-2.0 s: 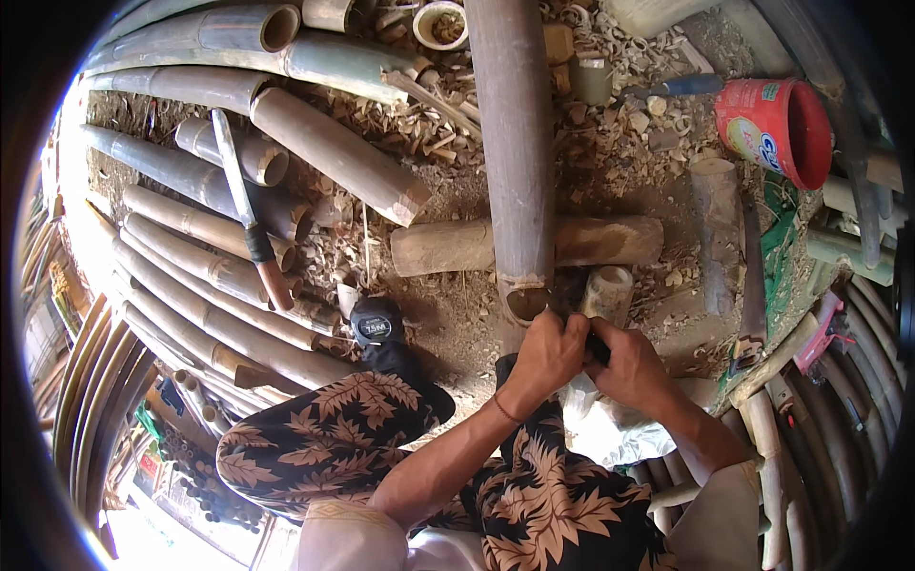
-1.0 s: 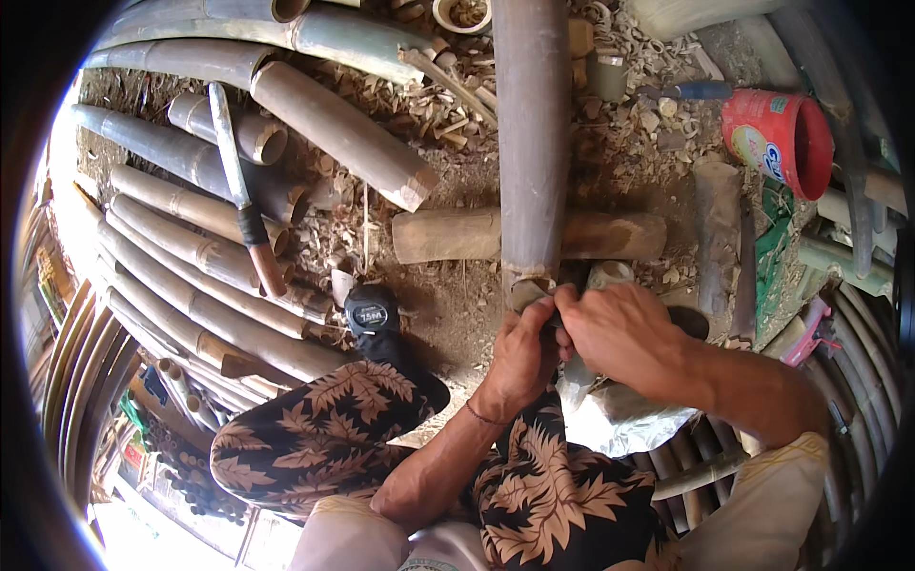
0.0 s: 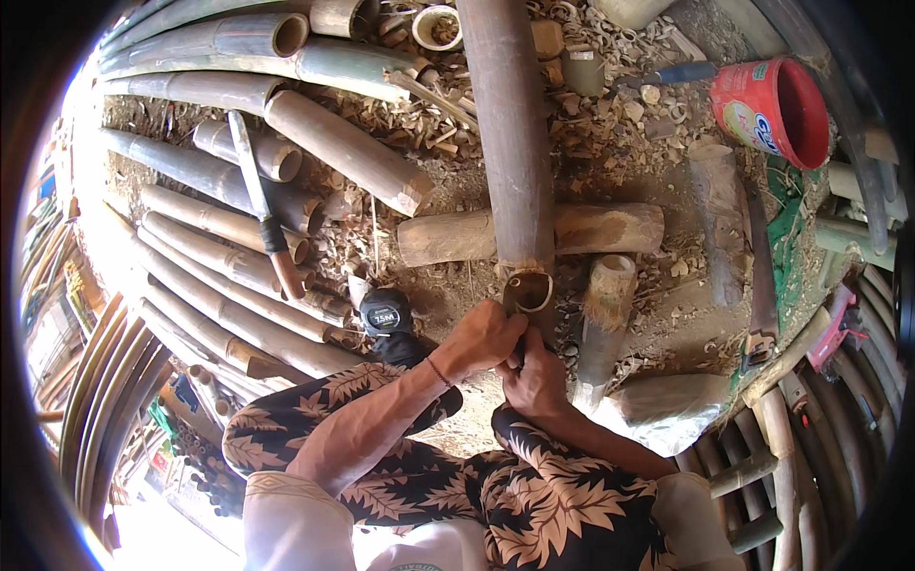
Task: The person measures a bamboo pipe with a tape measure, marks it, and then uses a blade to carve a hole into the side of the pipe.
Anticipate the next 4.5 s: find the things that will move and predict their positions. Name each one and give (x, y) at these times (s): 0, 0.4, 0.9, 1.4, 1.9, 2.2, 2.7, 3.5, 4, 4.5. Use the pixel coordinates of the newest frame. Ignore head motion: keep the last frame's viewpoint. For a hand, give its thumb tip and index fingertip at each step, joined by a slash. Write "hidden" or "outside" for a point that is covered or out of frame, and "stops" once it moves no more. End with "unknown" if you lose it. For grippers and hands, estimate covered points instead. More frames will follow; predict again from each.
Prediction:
dark-handled carving knife: (518, 350) (597, 350) (529, 361) (544, 355) (585, 329) (591, 301) (581, 336) (459, 338) (457, 341) (455, 325)
left hand: (523, 320)/(522, 342) (571, 315)/(604, 317) (532, 328)/(539, 330) (542, 327)/(546, 347) (568, 307)/(577, 326) (538, 290)/(558, 299) (572, 403)/(569, 342) (452, 354)/(437, 338) (452, 366)/(438, 344) (445, 346)/(432, 327)
right hand: (499, 359)/(520, 332) (607, 357)/(596, 320) (530, 388)/(537, 337) (537, 378)/(545, 347) (576, 347)/(578, 313) (572, 328)/(572, 308) (558, 336)/(574, 333) (486, 304)/(468, 322) (473, 307)/(451, 335) (485, 294)/(456, 316)

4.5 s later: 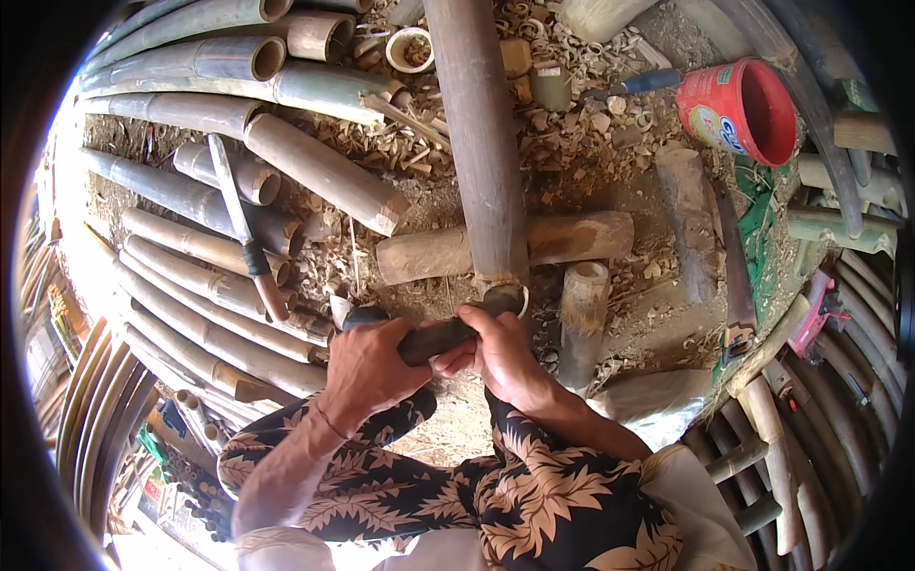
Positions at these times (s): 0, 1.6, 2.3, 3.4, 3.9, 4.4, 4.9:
dark-handled carving knife: (437, 338) (484, 287) (530, 364) (483, 378) (506, 375) (459, 276) (444, 337)
left hand: (429, 359)/(415, 341) (495, 301)/(481, 309) (535, 398)/(514, 365) (466, 401)/(461, 382) (512, 404)/(496, 362) (475, 286)/(471, 286) (421, 343)/(413, 337)
right hand: (464, 307)/(438, 330) (532, 300)/(511, 296) (519, 324)/(519, 344) (497, 348)/(489, 358) (495, 354)/(502, 362) (531, 289)/(508, 282) (476, 333)/(460, 329)

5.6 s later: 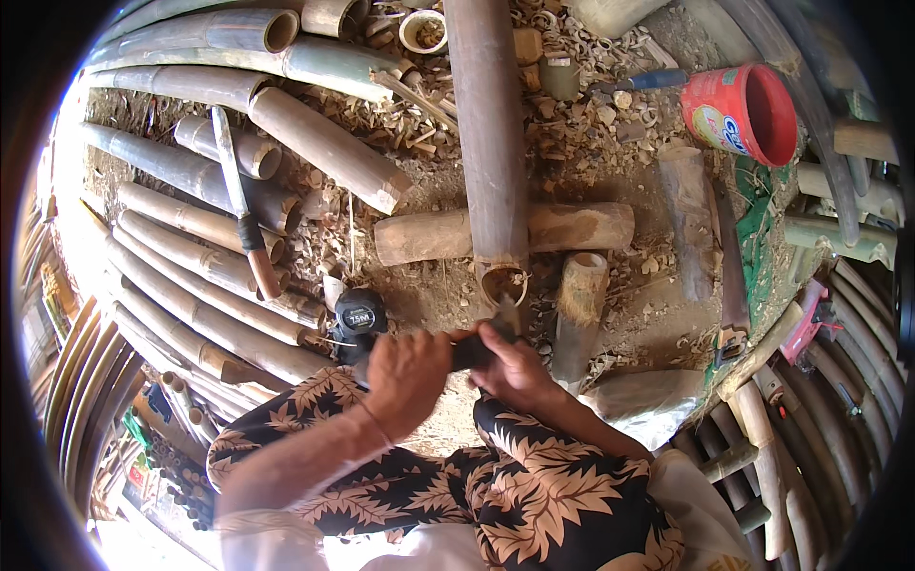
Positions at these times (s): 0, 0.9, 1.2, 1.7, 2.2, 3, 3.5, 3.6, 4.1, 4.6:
dark-handled carving knife: (463, 353) (457, 347) (517, 358) (443, 329) (477, 240) (557, 317) (557, 315) (553, 302) (563, 296) (550, 298)
left hand: (435, 364)/(436, 349) (440, 368)/(435, 351) (519, 385)/(504, 356) (439, 338)/(429, 332) (480, 260)/(470, 262) (545, 292)/(552, 311) (541, 287)/(554, 304) (531, 282)/(550, 298) (519, 280)/(543, 280) (530, 281)/(548, 294)
right hand: (492, 318)/(470, 328) (484, 331)/(472, 339) (504, 334)/(510, 320) (451, 317)/(443, 315) (524, 268)/(497, 265) (556, 337)/(554, 305) (554, 329)/(557, 307) (555, 324)/(557, 303) (553, 314)/(549, 295) (559, 312)/(558, 296)

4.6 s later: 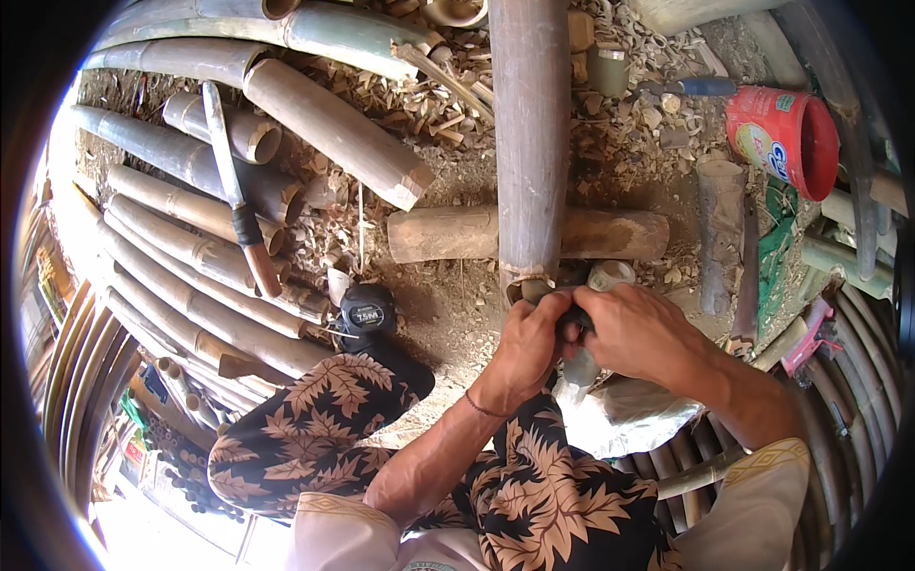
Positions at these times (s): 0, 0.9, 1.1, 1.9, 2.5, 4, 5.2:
dark-handled carving knife: (580, 315) (541, 364) (514, 359) (545, 377) (526, 366) (550, 373) (454, 332)
left hand: (561, 296)/(578, 311) (543, 344)/(539, 364) (514, 350)/(505, 343) (538, 344)/(560, 344) (526, 337)/(516, 353) (530, 425)/(521, 366) (438, 358)/(422, 339)
right hand: (589, 332)/(588, 314) (523, 378)/(537, 358) (494, 369)/(505, 340) (551, 398)/(560, 355) (511, 381)/(522, 346) (551, 356)/(532, 365) (478, 306)/(447, 326)

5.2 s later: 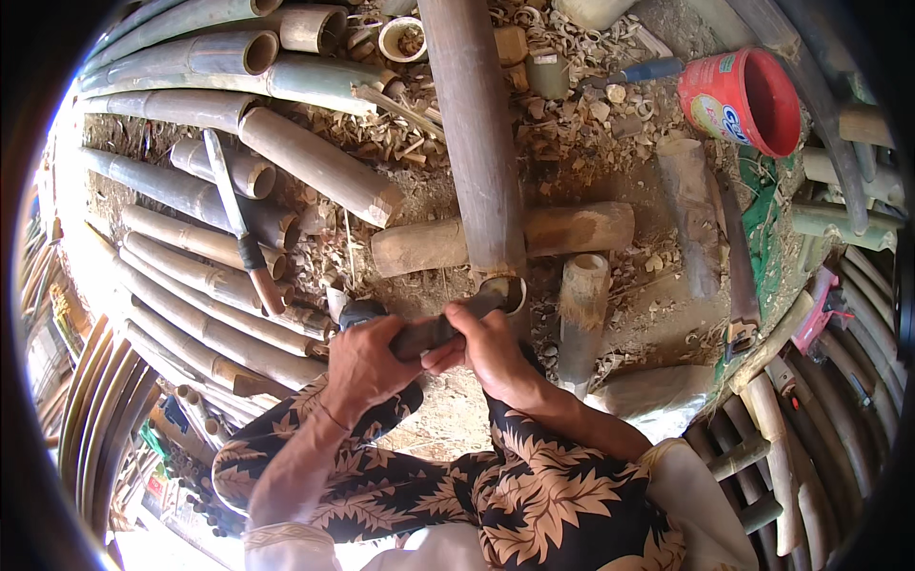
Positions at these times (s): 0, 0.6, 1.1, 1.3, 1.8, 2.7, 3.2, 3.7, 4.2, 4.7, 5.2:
dark-handled carving knife: (436, 331) (461, 292) (495, 373) (526, 364) (457, 361) (527, 366) (434, 332) (473, 243) (443, 349) (566, 345) (549, 353)
left hand: (425, 357)/(409, 341) (464, 301)/(454, 307) (488, 406)/(480, 379) (536, 398)/(513, 367) (422, 376)/(425, 365) (532, 401)/(515, 366) (426, 336)/(417, 330) (482, 255)/(475, 252) (424, 369)/(424, 357) (583, 386)/(580, 346) (532, 326)/(545, 354)
right hand: (455, 305)/(430, 326) (517, 305)/(490, 299) (495, 344)/(492, 358) (514, 324)/(512, 341) (483, 346)/(466, 350) (512, 344)/(517, 334) (458, 318)/(445, 310) (525, 279)/(506, 269) (475, 339)/(460, 340) (578, 360)/(572, 315) (545, 372)/(551, 347)

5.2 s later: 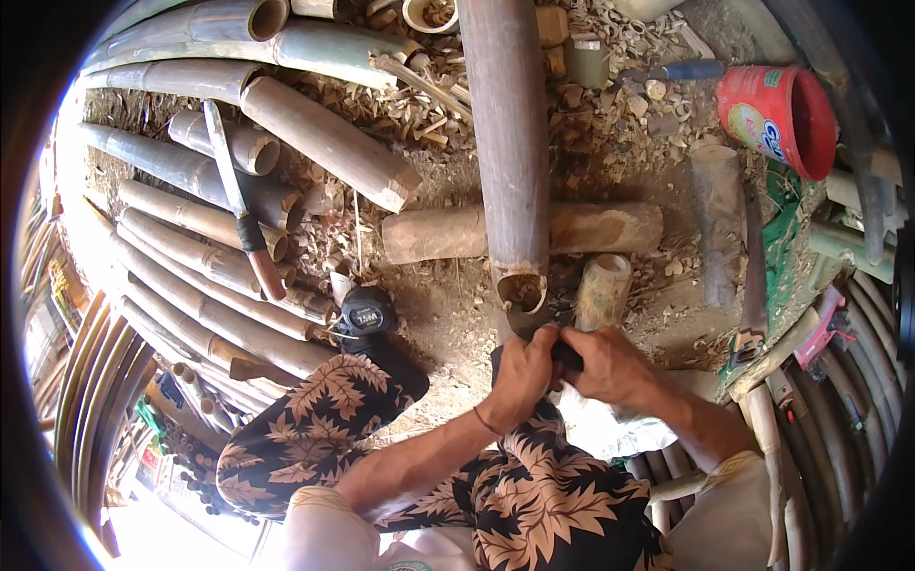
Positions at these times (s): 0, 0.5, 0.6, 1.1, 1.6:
dark-handled carving knife: (563, 353) (524, 350) (552, 345) (556, 229) (664, 290)
left hand: (548, 323)/(558, 352) (527, 317)/(513, 338) (550, 307)/(546, 343) (511, 272)/(549, 295) (392, 298)/(378, 276)
right hand: (558, 372)/(565, 346) (511, 360)/(523, 330) (544, 358)/(550, 322) (548, 271)/(560, 269) (646, 315)/(657, 286)

